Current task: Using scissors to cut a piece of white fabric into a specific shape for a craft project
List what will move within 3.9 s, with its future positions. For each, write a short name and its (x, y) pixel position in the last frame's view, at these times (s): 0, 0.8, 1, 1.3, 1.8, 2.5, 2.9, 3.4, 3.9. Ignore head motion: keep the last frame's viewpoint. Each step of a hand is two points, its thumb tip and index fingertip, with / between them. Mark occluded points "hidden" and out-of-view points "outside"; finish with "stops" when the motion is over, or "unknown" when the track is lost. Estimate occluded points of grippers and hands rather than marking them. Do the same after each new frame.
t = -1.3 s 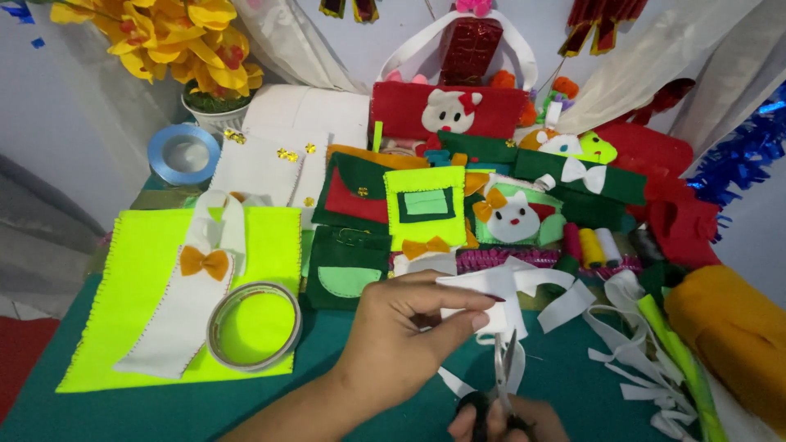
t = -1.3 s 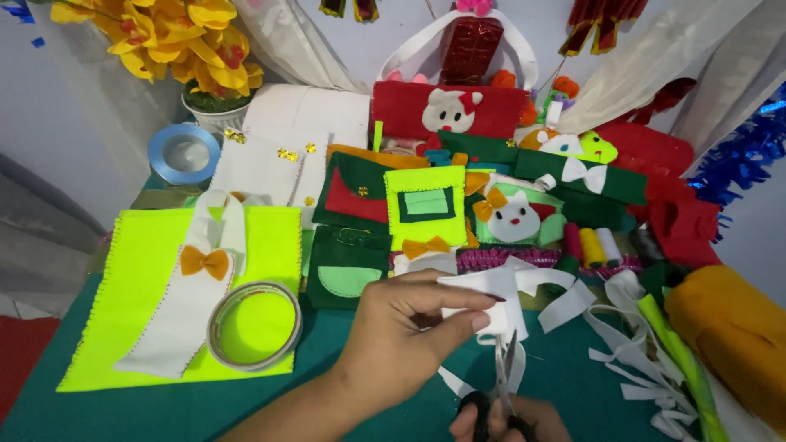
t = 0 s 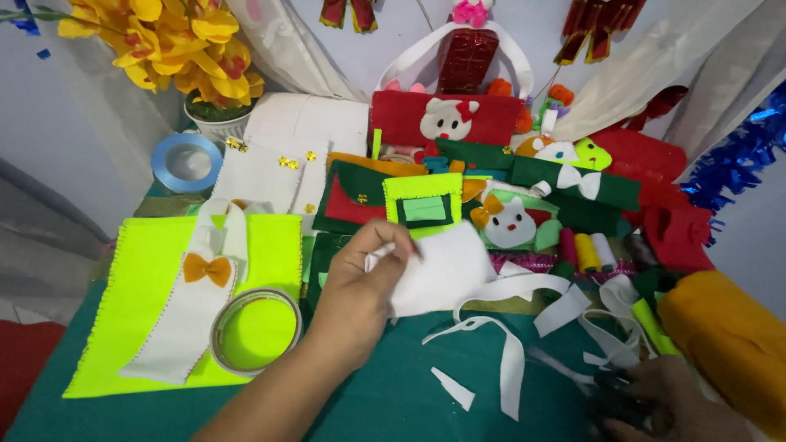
black-handled scissors: (592, 386) (585, 368) stops
white felt piece: (436, 270) (437, 246) (434, 237) (429, 228) (430, 268) (450, 285) (494, 344) (497, 379) (523, 379)
white felt scrap strips: (497, 331) (462, 329) (469, 350) (479, 373) (505, 392) (494, 419) (545, 361) hidden hidden
left hand: (403, 260)/(413, 262) (459, 299)/(448, 226) (453, 301)/(436, 211) (453, 297)/(432, 202) (436, 280)/(447, 248) (448, 320)/(471, 242) (489, 341)/(498, 288) (474, 352)/(509, 336) (535, 430)/(516, 290)
right hand: (610, 422)/(631, 377) (455, 395)/(460, 365) (450, 426)/(441, 416) outside/(438, 404) (523, 423)/(495, 380) (507, 414)/(504, 408) (554, 375)/(557, 359) (548, 332)/(542, 307) (517, 376)/(520, 319)

